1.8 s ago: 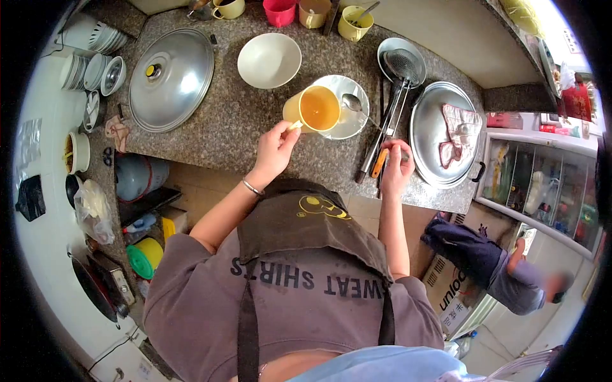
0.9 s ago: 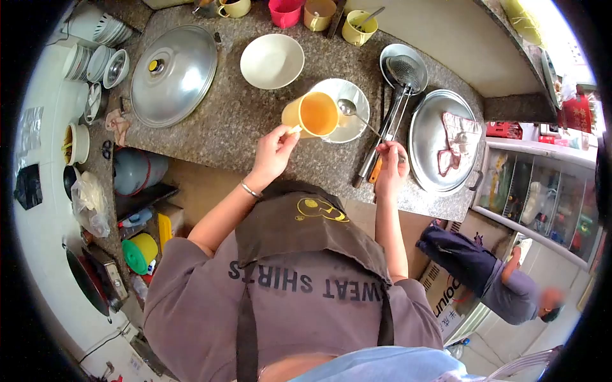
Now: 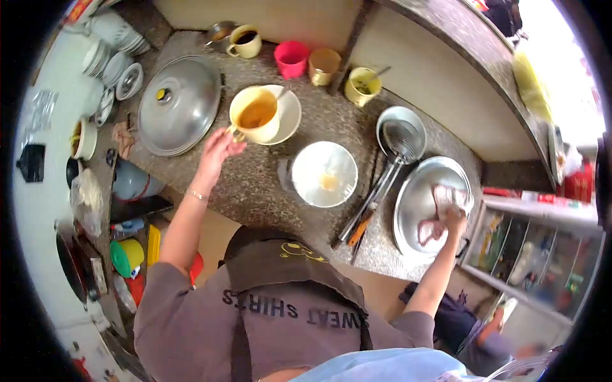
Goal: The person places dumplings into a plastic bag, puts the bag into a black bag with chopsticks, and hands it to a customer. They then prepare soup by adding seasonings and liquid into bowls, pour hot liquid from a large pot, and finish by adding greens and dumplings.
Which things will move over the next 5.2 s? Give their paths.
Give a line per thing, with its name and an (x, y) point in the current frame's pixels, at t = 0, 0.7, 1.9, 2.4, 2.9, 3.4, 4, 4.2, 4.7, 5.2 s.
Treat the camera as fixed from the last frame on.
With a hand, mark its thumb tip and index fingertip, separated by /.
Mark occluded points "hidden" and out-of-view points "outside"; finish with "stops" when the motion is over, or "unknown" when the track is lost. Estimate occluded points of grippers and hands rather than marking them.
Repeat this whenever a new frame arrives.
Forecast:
yellow mug of orange liquid: (255, 114) (267, 51) stops
long metal spoon: (280, 95) hidden hidden hidden hidden hidden (284, 33) stops
yellow mug of dark sauce: (245, 41) (245, 41) (221, 62) (305, 179) (315, 202) (278, 197) (233, 130) (221, 68) (244, 41) (244, 42)
dark blue spoon: hidden hidden hidden (326, 177) (342, 201) (345, 192) (247, 138) (236, 66) (250, 32) (248, 34)
flat steel pot lid: (433, 207) (455, 240) (433, 213) stops
white cloth with red trim: (445, 210) (470, 259) (444, 217) stops
left hand: (229, 134)/(236, 132) (254, 60)/(256, 61) (202, 84)/(205, 85) (274, 202)/(279, 200) (300, 222)/(296, 219) (259, 218)/(261, 215) (204, 146)/(211, 147) (200, 85)/(206, 86) (244, 54)/(245, 56) (357, 100)/(359, 102)
right hand: (450, 210)/(457, 210) (476, 253)/(488, 256) (442, 214)/(458, 209) (324, 185)/(340, 168) (363, 202)/(359, 203) (373, 204)/(372, 203) (258, 168)/(262, 146) (289, 160)/(295, 146) (329, 217)/(336, 210) (330, 232)/(336, 227)

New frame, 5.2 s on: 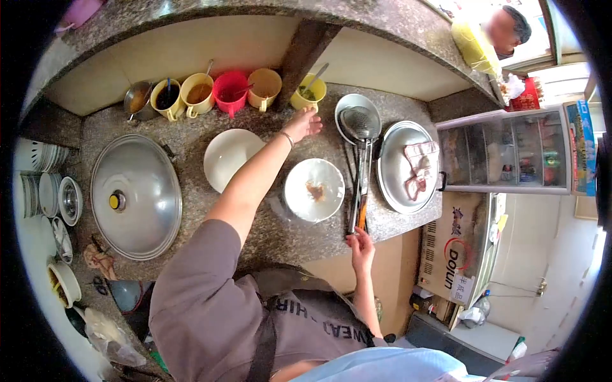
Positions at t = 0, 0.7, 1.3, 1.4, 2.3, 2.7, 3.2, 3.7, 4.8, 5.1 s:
yellow mug of chopped scallions: (308, 95) (304, 166) (323, 190) (324, 190) (313, 128) (306, 100) stops
small metal spoon: (316, 77) (306, 169) (318, 191) (321, 195) (320, 133) (321, 107) hidden hidden hidden hidden
domed steel lid with yellow knob: (136, 197) (136, 197) (136, 197) (136, 197) (136, 197) (136, 197) (135, 200) (117, 208) (117, 327) (118, 327)
black ladle with long steel handle: (358, 181) (358, 181) (358, 181) (358, 181) (358, 181) (354, 183) (367, 177) (249, 234) (157, 206) (148, 212)
left hand: (314, 111)/(314, 111) (295, 210)/(294, 206) (318, 236)/(313, 230) (319, 236)/(314, 229) (304, 152)/(304, 159) (313, 136)/(295, 122) (140, 220)/(126, 214) (91, 230)/(83, 219) (100, 349)/(94, 346) (101, 349)/(94, 346)
right hand: (353, 237)/(355, 230) (342, 212)/(341, 204) (364, 220)/(352, 215) (365, 219)/(353, 215) (360, 205)/(366, 186) (351, 237)/(363, 222) (359, 239)/(362, 231) (255, 316)/(255, 307) (139, 223)/(140, 227) (136, 232)/(137, 234)

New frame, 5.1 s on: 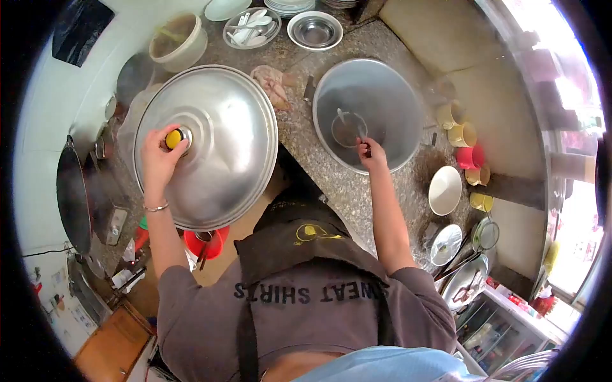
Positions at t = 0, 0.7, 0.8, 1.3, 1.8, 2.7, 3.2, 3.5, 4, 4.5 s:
domed steel lid with yellow knob: (205, 147) (223, 143) (220, 145) (217, 147) (255, 146) (297, 204) (298, 202) (296, 194) (289, 189) (273, 180)
black ladle with long steel handle: (361, 134) (375, 140) (371, 137) (369, 143) (424, 206) (433, 303) (434, 299) (428, 292) (427, 287) (426, 287)
left hand: (182, 141)/(176, 127) (199, 136)/(195, 121) (198, 138)/(194, 123) (192, 140)/(189, 126) (229, 133)/(230, 118) (284, 193)/(286, 176) (287, 189)/(290, 173) (282, 183)/(284, 165) (275, 174)/(278, 158) (257, 164)/(260, 148)
right hand: (365, 138)/(363, 139) (372, 146)/(370, 148) (368, 142)/(368, 142) (374, 165)/(373, 157) (409, 270)/(415, 255) (403, 333)/(411, 327) (405, 331)/(412, 324) (402, 329)/(407, 318) (399, 326)/(402, 316) (397, 326)/(399, 317)

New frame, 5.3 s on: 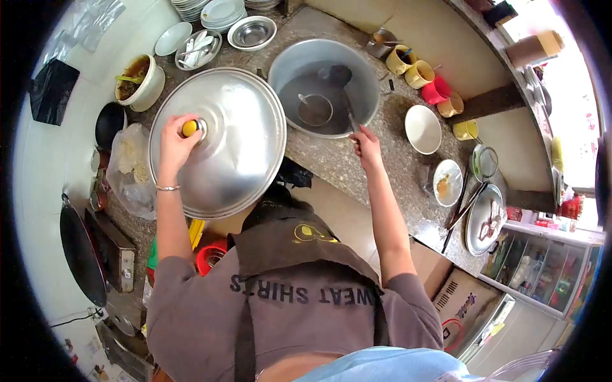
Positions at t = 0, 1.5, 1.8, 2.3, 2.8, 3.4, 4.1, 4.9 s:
domed steel lid with yellow knob: (217, 143) (213, 126) (210, 129) (207, 126) (215, 116) (239, 116) (233, 116) (210, 132)
black ladle with long steel handle: (348, 107) (337, 118) (332, 111) (324, 101) (394, 142) (452, 229) (446, 200) (333, 112)
left hand: (196, 132)/(195, 118) (189, 96)/(190, 84) (184, 98)/(185, 86) (183, 100)/(183, 87) (203, 97)/(205, 84) (242, 104)/(245, 92) (231, 100)/(233, 87) (190, 102)/(191, 89)
right hand: (355, 134)/(358, 127) (339, 124)/(339, 125) (334, 116)/(334, 117) (328, 121)/(328, 117) (394, 210)/(397, 194) (424, 262)/(435, 257) (407, 250)/(425, 244) (328, 123)/(337, 119)

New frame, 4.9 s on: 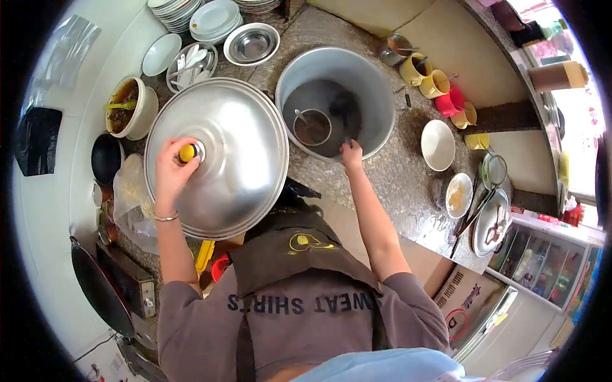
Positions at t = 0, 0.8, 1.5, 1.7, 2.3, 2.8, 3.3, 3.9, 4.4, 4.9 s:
domed steel lid with yellow knob: (216, 158) (241, 141) (339, 110) (340, 110) (342, 108) stops
black ladle with long steel handle: (346, 129) (386, 140) (463, 250) (471, 257) (468, 252) (482, 211) (472, 212) (465, 224) stops
left hand: (195, 158)/(193, 142) (230, 133)/(231, 117) (356, 103)/(361, 92) unknown
right hand: (343, 145)/(351, 138) (402, 212)/(400, 196) (438, 284)/(447, 279) (443, 292)/(453, 288) (436, 294)/(450, 292) (461, 249)/(472, 243) (453, 246)/(463, 240) (399, 212)/(408, 200) (411, 195)/(415, 185) (425, 205)/(424, 201)

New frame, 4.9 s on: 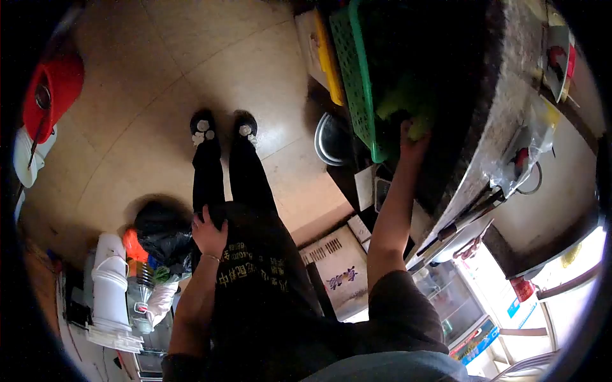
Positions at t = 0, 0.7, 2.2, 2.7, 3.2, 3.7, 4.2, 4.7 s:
flat steel pot lid: (462, 231) (462, 231) (462, 231) (462, 231) (462, 231) (460, 232) (514, 258) hidden
white cloth with red trim: (473, 241) (473, 241) (473, 241) (473, 241) (473, 241) (473, 242) (527, 268) hidden
bunch of lettuce leaves: (409, 107) (386, 197) (490, 283) (487, 285) (472, 294) (442, 307) (442, 304) (463, 310)
left hand: (223, 222)/(204, 206) (367, 213)/(350, 173) (490, 291)/(491, 284) (493, 289)/(493, 282) (478, 297)/(481, 281) (471, 260)/(480, 250) (521, 295)/(533, 284) unknown
right hand: (425, 124)/(423, 117) (400, 212)/(394, 203) (482, 288)/(485, 280) (480, 290)/(483, 280) (470, 303)/(472, 288) (440, 313)/(442, 302) (441, 309)/(442, 299) (463, 317)/(459, 304)

